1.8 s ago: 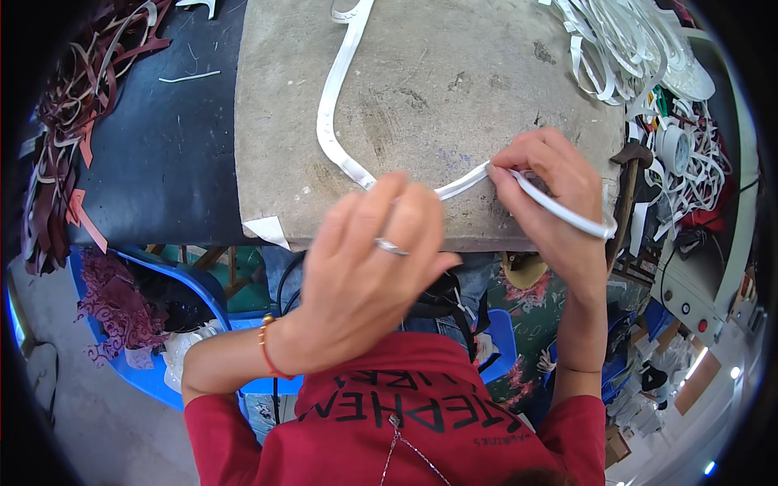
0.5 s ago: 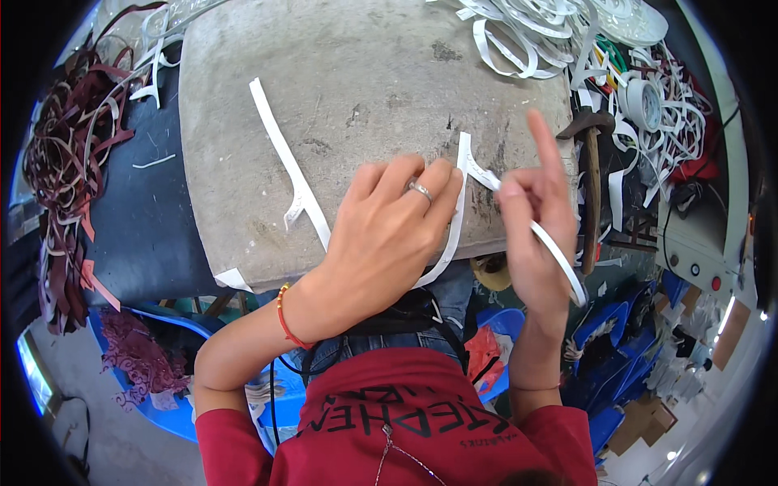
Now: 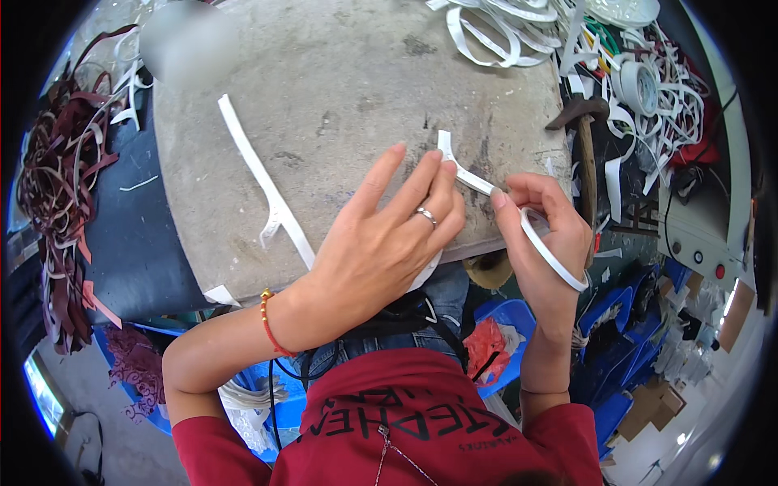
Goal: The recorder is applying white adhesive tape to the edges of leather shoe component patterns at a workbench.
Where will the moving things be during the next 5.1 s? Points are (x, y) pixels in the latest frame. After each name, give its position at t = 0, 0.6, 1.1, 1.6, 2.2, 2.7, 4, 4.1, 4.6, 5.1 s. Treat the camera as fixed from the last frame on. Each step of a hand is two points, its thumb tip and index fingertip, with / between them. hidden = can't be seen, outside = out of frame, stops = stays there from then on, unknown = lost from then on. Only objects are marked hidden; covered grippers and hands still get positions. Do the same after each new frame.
white branched leather strap: (423, 277) (313, 242) (370, 314) (358, 315) (335, 301) hidden hidden hidden hidden hidden
white branched leather strap: hidden hidden hidden hidden (117, 110) (146, 54) (386, 225) (386, 237) (334, 241) (334, 228)
white adhesive tape strip: (547, 255) (585, 293) (351, 247) (379, 247) (408, 359) hidden (525, 257) (500, 260) (308, 248) (450, 243)
left hand: (421, 229)/(453, 185) (437, 228)/(481, 182) (300, 287)/(282, 258) (323, 295)/(297, 256) (317, 284)/(294, 226) (133, 37)/(135, 21) (358, 278)/(308, 218) (379, 290)/(324, 222) (272, 288)/(240, 246) (298, 298)/(250, 229)
right hand: (500, 195)/(511, 182) (547, 219)/(550, 194) (277, 233)/(226, 192) (307, 225)/(291, 200) (348, 295)/(317, 276) unknown

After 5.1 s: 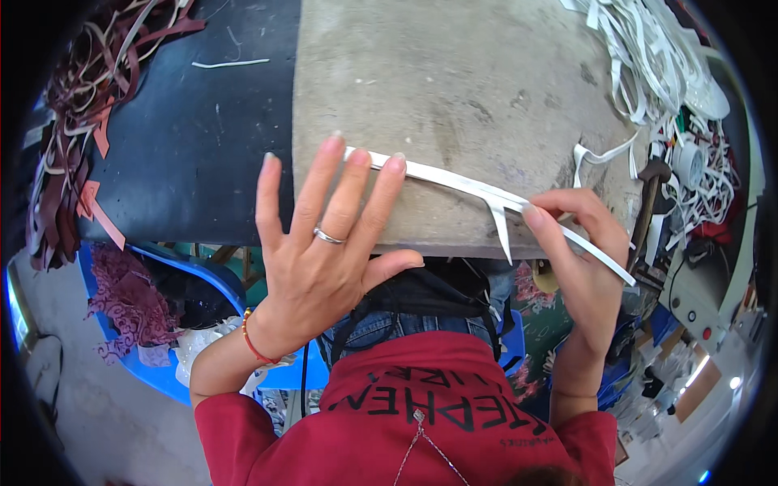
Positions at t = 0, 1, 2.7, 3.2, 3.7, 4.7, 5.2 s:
white branched leather strap: (517, 203) (555, 218) (399, 201) (317, 203) (313, 196) (308, 211) (305, 212)
white adhesive tape strip: (590, 248) (602, 280) (539, 228) (485, 284) (554, 126) (562, 97) (656, 187)
left hand: (418, 260)/(387, 168) (511, 284)/(534, 213) (418, 264)/(421, 205) (410, 265)/(396, 205) (420, 256)/(422, 202) (476, 239)/(468, 149) (464, 172)/(484, 123)
right hand: (533, 216)/(538, 207) (566, 222)/(572, 217) (465, 184)/(466, 164) (427, 221)/(431, 208) (478, 146)/(480, 129) (491, 80)/(501, 76) (599, 132)/(604, 92)

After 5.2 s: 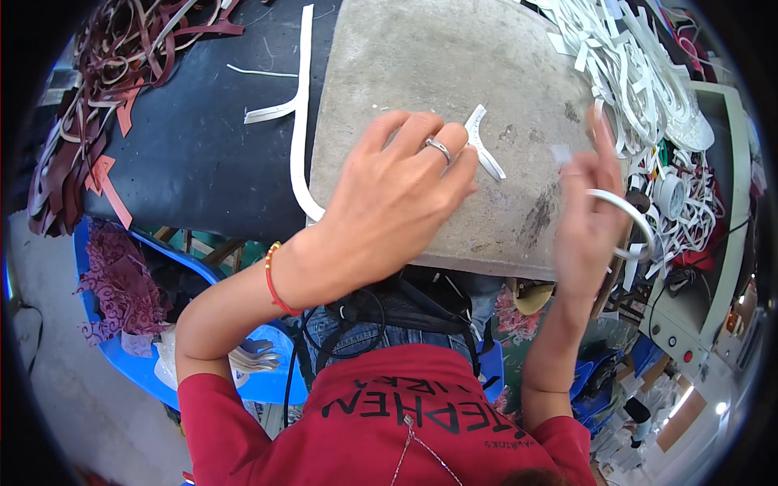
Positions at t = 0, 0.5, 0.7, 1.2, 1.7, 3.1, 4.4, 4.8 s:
white branched leather strap: (314, 211) (307, 210) (309, 211) (412, 203) (461, 165) (491, 232) hidden hidden
white branched leather strap: hidden hidden hidden hidden outside hidden outside (604, 65)
white adhesive tape strip: (626, 207) (570, 182) (557, 232) (600, 296) (511, 269) (532, 177) hidden (680, 181)
left hand: (454, 192)/(474, 150) (445, 194)/(478, 157) (443, 196)/(484, 157) (505, 230)/(548, 202) (398, 119)/(418, 79) (440, 280)/(416, 227) outside (512, 32)/(499, 41)
right hand: (575, 160)/(582, 125) (503, 161)/(511, 136) (511, 191)/(520, 186) (574, 251)/(585, 250) (478, 207)/(489, 185) (443, 168)/(441, 134) unknown

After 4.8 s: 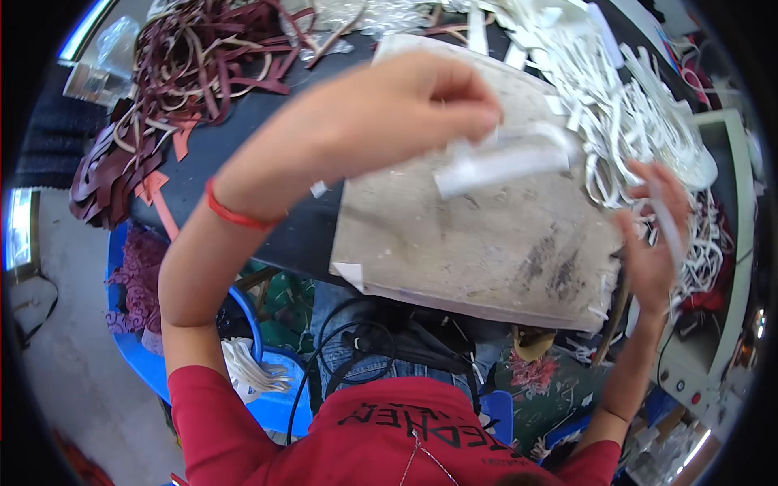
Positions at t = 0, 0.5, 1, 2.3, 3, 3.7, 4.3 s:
white branched leather strap: (535, 146) (542, 267) (552, 254) (522, 248) (565, 245) (569, 252) (572, 258)
white adhesive tape strip: (666, 225) (663, 219) (528, 298) (582, 284) (572, 312) (531, 352) (513, 363)
left hand: (492, 116)/(488, 120) (513, 264)/(512, 253) (399, 293)/(407, 262) (484, 320)/(494, 256) (484, 314)/(511, 254) (475, 314)/(512, 264) (466, 322)/(513, 277)
right hand: (617, 205)/(647, 162) (611, 249)/(614, 207) (479, 233)/(459, 182) (526, 255)/(533, 243) (532, 276)/(536, 277) (520, 300)/(528, 293) (508, 307)/(517, 303)

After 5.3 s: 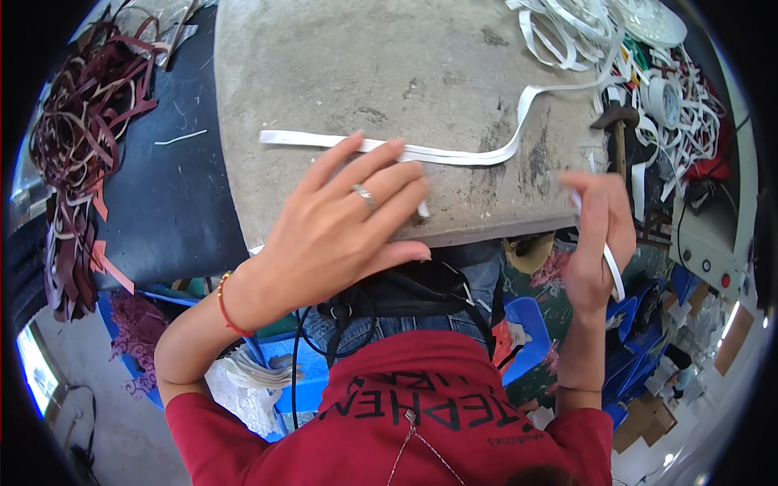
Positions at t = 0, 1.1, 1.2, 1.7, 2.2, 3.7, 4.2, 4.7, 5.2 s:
white branched leather strap: (508, 151) (477, 144) (472, 144) (382, 187) (350, 194) (289, 195) (279, 206) (267, 211) (274, 218)
white adhesive tape strip: (613, 267) (556, 188) (552, 192) (503, 187) (469, 224) (461, 208) (485, 183) (511, 150) (549, 141)
left hand: (412, 255)/(428, 189) (464, 241)/(436, 157) (442, 236)/(419, 153) (396, 267)/(368, 190) (363, 261)/(342, 186) (388, 264)/(375, 206) (389, 271)/(362, 211) (416, 251)/(398, 173) (442, 241)/(434, 156)
right hand: (554, 196)/(552, 183) (495, 148)/(497, 139) (486, 155)/(487, 148) (425, 193)/(427, 167) (403, 191)/(399, 186) (405, 184)/(390, 163) (408, 181)/(407, 141) (435, 145)/(429, 120) (488, 94)/(507, 115)

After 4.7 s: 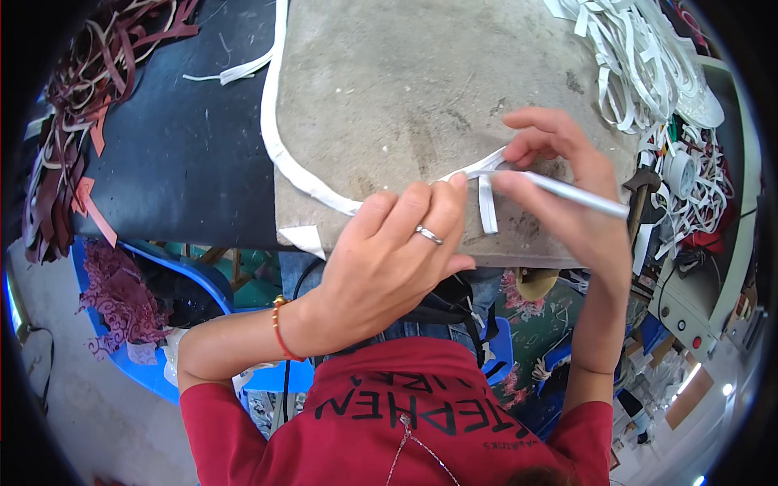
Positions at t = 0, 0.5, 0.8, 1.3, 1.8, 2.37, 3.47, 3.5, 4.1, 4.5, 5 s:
white branched leather strap: (310, 185) (314, 195) (327, 211) (392, 237) (374, 236) (394, 233) (559, 244) (559, 244) (545, 270) (566, 267) (548, 234)
white adhesive tape strip: (574, 194) (597, 192) (581, 214) (650, 251) (587, 250) (547, 285) hidden hidden hidden hidden hidden
left hand: (449, 261)/(459, 182) (478, 258)/(497, 175) (485, 238)/(503, 166) (526, 226)/(534, 172) (496, 212)/(527, 184) (502, 215)/(552, 196) (534, 191)/(575, 160) (488, 162)/(523, 121) (335, 128)/(327, 112) (334, 158)/(326, 152) (290, 108)/(290, 99)
right hand: (504, 166)/(506, 141) (558, 132)/(566, 155) (535, 156)/(540, 148) (643, 189)/(624, 171) (554, 183)/(564, 151) (553, 212)/(561, 219) (692, 158)/(688, 151) (675, 159)/(672, 149) (375, 122)/(367, 95) (382, 156)/(363, 144) (621, 238)/(617, 220)

